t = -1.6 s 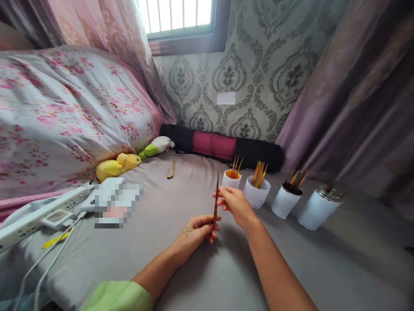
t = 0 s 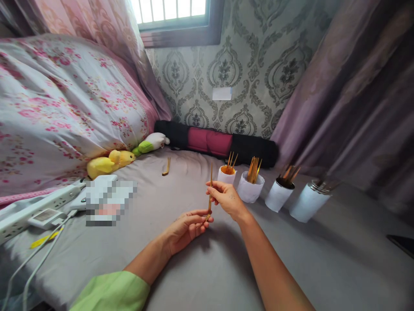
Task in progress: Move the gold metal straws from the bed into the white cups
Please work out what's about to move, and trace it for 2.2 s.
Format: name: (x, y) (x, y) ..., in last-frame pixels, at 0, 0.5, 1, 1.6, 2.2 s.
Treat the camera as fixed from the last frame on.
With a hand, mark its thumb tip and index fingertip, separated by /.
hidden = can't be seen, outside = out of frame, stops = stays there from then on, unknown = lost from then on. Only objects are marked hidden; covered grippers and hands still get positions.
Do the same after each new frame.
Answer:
slim gold metal straw: (210, 191) (211, 194) (213, 193) (215, 195) (218, 196)
right hand: (208, 188)/(205, 184) (211, 187)/(208, 184) (213, 188)/(210, 186) (216, 185)/(216, 181) (226, 178)/(231, 167)

